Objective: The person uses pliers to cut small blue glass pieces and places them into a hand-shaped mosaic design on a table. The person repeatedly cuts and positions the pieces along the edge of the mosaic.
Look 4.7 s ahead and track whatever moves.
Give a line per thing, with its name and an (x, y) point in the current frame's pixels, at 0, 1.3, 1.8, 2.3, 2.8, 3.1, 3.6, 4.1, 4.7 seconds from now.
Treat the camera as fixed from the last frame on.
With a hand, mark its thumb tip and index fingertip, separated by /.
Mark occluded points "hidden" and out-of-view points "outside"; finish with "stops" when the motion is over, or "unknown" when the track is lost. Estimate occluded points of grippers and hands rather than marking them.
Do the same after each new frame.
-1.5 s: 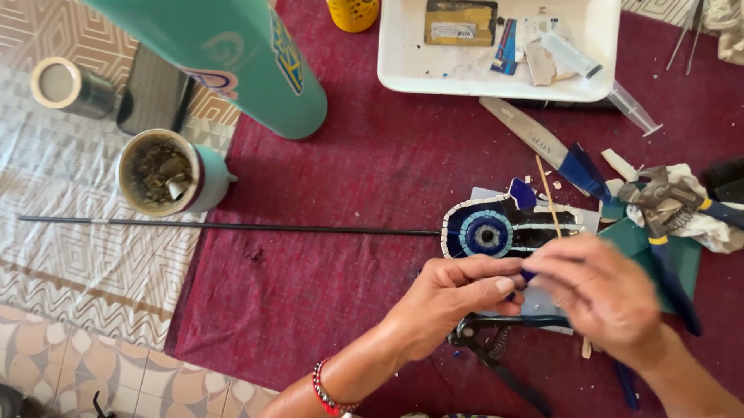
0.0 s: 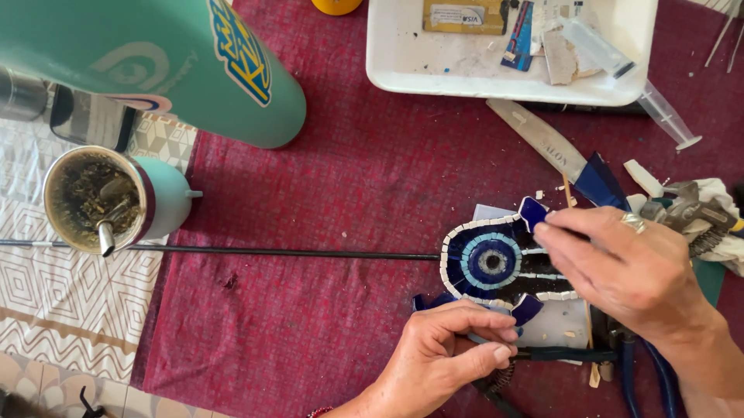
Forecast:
tiny dark blue glass piece: hidden (520, 308) (525, 305) (559, 243) (536, 228) hidden hidden hidden hidden
left hand: (507, 351)/(514, 328) (506, 302)/(512, 303) (516, 305)/(530, 295) (515, 337)/(535, 333) (521, 349)/(541, 342) stops
right hand: (542, 232)/(543, 231) (529, 338)/(530, 313) (538, 321)/(534, 301) (575, 258)/(567, 241) (544, 238)/(532, 230) (546, 234)/(530, 228) (559, 228)/(533, 227) (547, 258)/(544, 247) (549, 249)/(532, 230)

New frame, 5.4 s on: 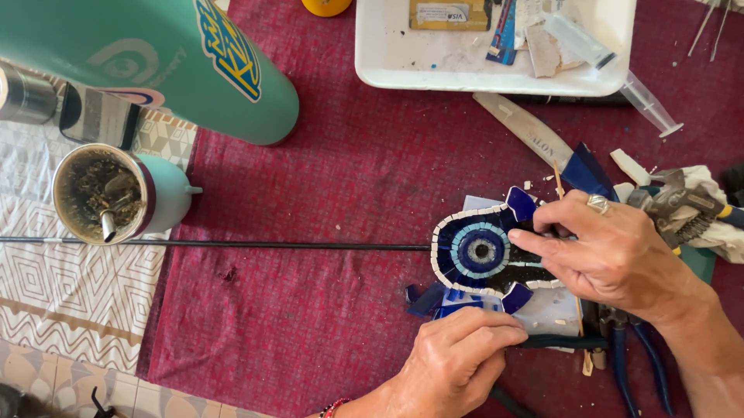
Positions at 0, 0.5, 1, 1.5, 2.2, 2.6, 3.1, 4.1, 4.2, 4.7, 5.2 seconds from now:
black wheeled glass nippers with dark blue handles: (516, 358) (516, 358) (516, 358) (516, 358) (516, 358) (516, 358) (513, 369) (498, 386) (497, 383) stops
tiny dark blue glass chip: hidden hidden hidden hidden hidden hidden hidden (458, 303) (455, 296) (473, 300) (484, 318)
left hand: (502, 339)/(521, 334) (500, 340)/(523, 336) (500, 339)/(522, 337) (502, 348)/(520, 353) (429, 319)/(454, 330) (411, 322)/(428, 318) (450, 331)/(439, 323) (459, 311)/(458, 297) (450, 302)/(460, 282) (457, 312)/(476, 290) (488, 332)/(458, 303)
right hand: (539, 234)/(511, 233) (556, 231)/(518, 232) (558, 230)/(520, 231) (615, 226)/(583, 217) outside/(535, 345) outside/(532, 350) (548, 401)/(543, 359) outside/(514, 358) outside/(513, 360) outside/(508, 360) (539, 384)/(531, 368)

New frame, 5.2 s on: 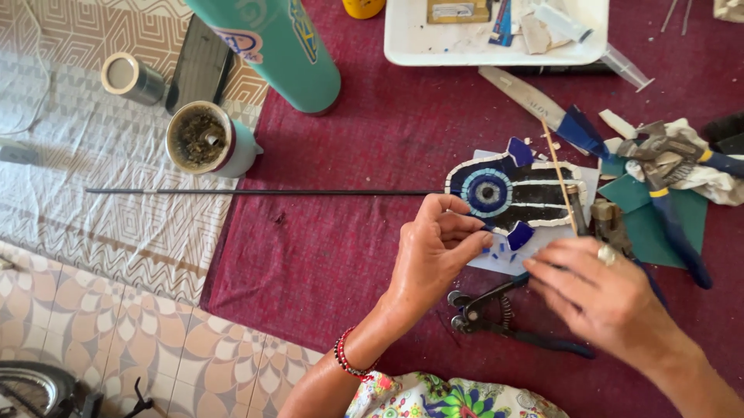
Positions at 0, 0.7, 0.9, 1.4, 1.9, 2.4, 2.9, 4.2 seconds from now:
tiny dark blue glass chip: (487, 230) (508, 242) (511, 219) (519, 164) (513, 165) stops
left hand: (490, 238)/(465, 216) (505, 255)/(491, 230) (500, 240)/(482, 202) (491, 243)/(494, 227) (491, 244)/(493, 229) (490, 242)/(492, 227) stops
right hand: (534, 281)/(526, 265) (521, 244)/(513, 234) (527, 224)/(525, 207) (532, 158)/(522, 153) (526, 158)/(516, 157) (520, 157)/(514, 156) (538, 161)/(536, 162) (522, 179)/(511, 161)

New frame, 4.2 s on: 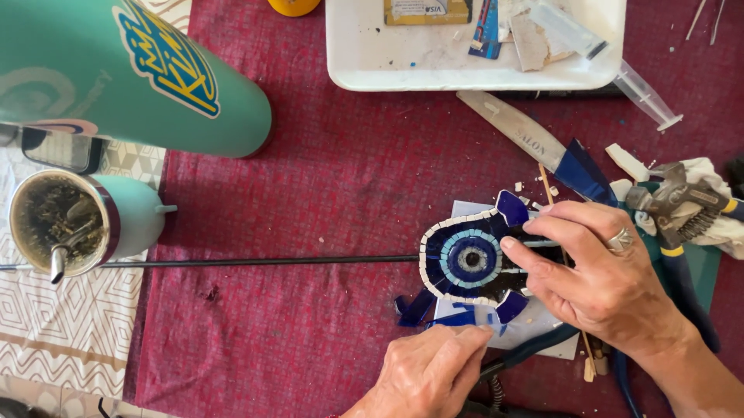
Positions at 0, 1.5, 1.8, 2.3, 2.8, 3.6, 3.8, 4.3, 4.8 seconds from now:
black wheeled glass nippers with dark blue handles: (498, 385) (498, 385) (498, 385) (498, 385) (498, 385) (498, 385) (497, 391) (521, 360) (582, 334)
left hand: (483, 343)/(485, 330) (477, 353)/(482, 349) (471, 391)/(474, 383) (473, 400)/(473, 392) (419, 355)/(422, 369) (453, 408)/(464, 413) (413, 371)/(429, 374) (388, 367)/(397, 348) (402, 350)/(395, 323)
right hand: (522, 270)/(506, 240) (565, 246)/(535, 222) (603, 214)/(566, 218) (540, 240)/(505, 234) (565, 330)/(537, 306) outside/(527, 373) outside/(537, 375) (542, 411)/(585, 337) (626, 353)/(636, 339)

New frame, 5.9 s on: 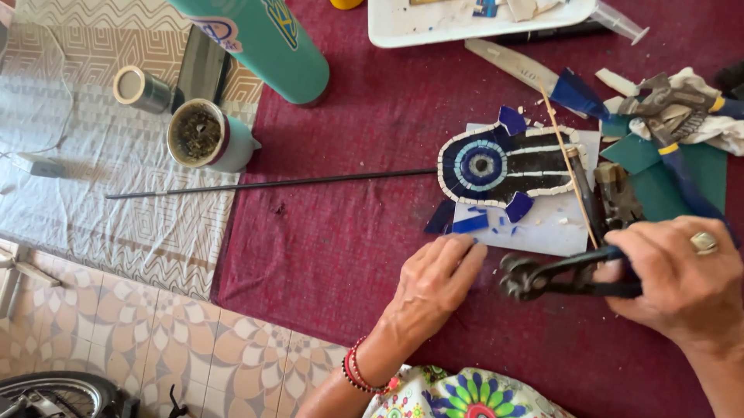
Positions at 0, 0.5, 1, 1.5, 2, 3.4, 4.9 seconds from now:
black wheeled glass nippers with dark blue handles: (564, 275) (608, 254) (644, 256) (593, 261) (573, 251) (577, 257) (560, 256)
small blue glass rectangle: hidden (480, 239) (481, 245) (481, 223) (479, 223) (484, 246) (486, 243)
left hand: (472, 249)/(480, 246) (473, 259)/(478, 246) (472, 254)/(475, 236) (476, 238)/(475, 218) (476, 236)/(476, 221) (485, 256)/(469, 259) (488, 249)/(484, 250)
right hand: (613, 254)/(614, 234) (601, 268)/(631, 235) (614, 290)/(589, 297) (580, 306)/(555, 305) (570, 304)/(545, 301) (575, 306)/(547, 302) (562, 310)/(536, 307)

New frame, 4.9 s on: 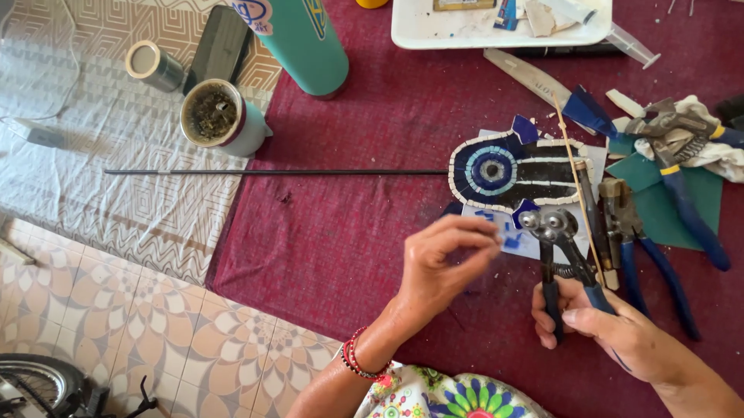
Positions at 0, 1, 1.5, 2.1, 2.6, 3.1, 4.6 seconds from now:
left hand: (498, 246)/(495, 246) (503, 261)/(492, 258) (496, 256)/(506, 230) (493, 250)/(498, 231) (499, 248)/(501, 233) (504, 253)/(498, 238) (498, 248)/(493, 237)

